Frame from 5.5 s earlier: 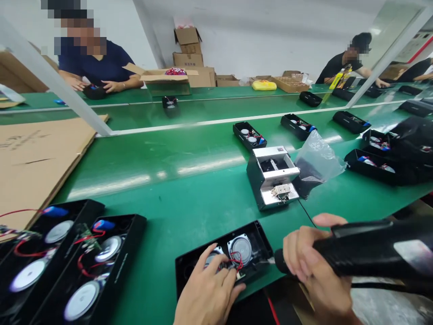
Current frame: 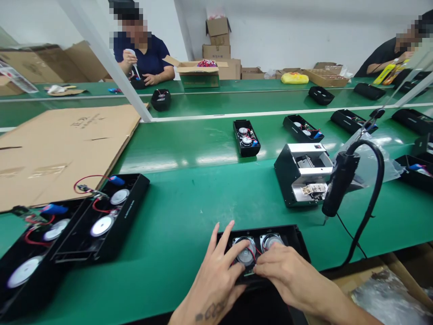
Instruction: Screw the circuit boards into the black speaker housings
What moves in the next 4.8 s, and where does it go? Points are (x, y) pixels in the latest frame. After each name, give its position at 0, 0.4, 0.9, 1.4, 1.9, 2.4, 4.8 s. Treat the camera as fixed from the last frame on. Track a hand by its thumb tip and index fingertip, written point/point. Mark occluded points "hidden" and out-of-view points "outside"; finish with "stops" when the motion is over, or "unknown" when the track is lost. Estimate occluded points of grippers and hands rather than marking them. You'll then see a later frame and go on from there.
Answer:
black speaker housing: (262, 255) (262, 253) (258, 233) (258, 233) (262, 235) (263, 253) (267, 236)
small green circuit board with wires: (249, 271) hidden hidden hidden hidden (258, 267) hidden
left hand: (245, 277)/(245, 269) (252, 278)/(250, 266) (250, 258)/(236, 245) (250, 257)/(234, 246) (249, 260)/(240, 252) (247, 283)/(241, 271) (266, 259)/(261, 254)
right hand: (267, 268)/(255, 284) (266, 289)/(252, 283) (255, 246)/(249, 238) (251, 252)/(250, 244) (251, 256)/(246, 245) (332, 184)/(355, 168) unknown

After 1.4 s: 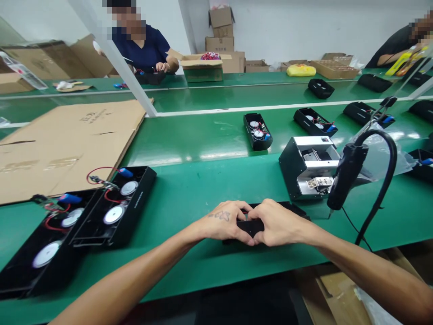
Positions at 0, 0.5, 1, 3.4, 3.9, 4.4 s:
black speaker housing: (262, 224) (266, 225) (267, 243) (271, 227) (275, 229) (260, 235)
black electric screwdriver: (346, 175) (346, 175) (350, 171) hidden hidden outside
small green circuit board with wires: hidden hidden (262, 256) hidden hidden (261, 248)
left hand: (255, 246)/(239, 235) (254, 249)/(245, 241) (252, 270)/(246, 259) (270, 250)/(265, 244) (270, 246)/(267, 245) (252, 263)/(245, 255)
right hand: (256, 241)/(254, 234) (256, 245)/(250, 235) (339, 176)/(363, 160) unknown

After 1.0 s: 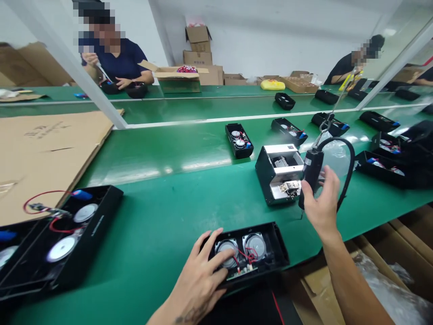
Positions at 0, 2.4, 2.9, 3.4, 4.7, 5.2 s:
black speaker housing: (246, 255) (250, 237) (254, 239) (238, 248) hidden (233, 247)
black electric screwdriver: (311, 176) hidden hidden (366, 249) (341, 154) (329, 189)
small green circuit board with wires: (242, 271) hidden hidden (240, 262) hidden hidden
left hand: (232, 289)/(224, 277) (250, 262)/(244, 257) (249, 258)/(247, 257) (231, 280)/(223, 273) unknown

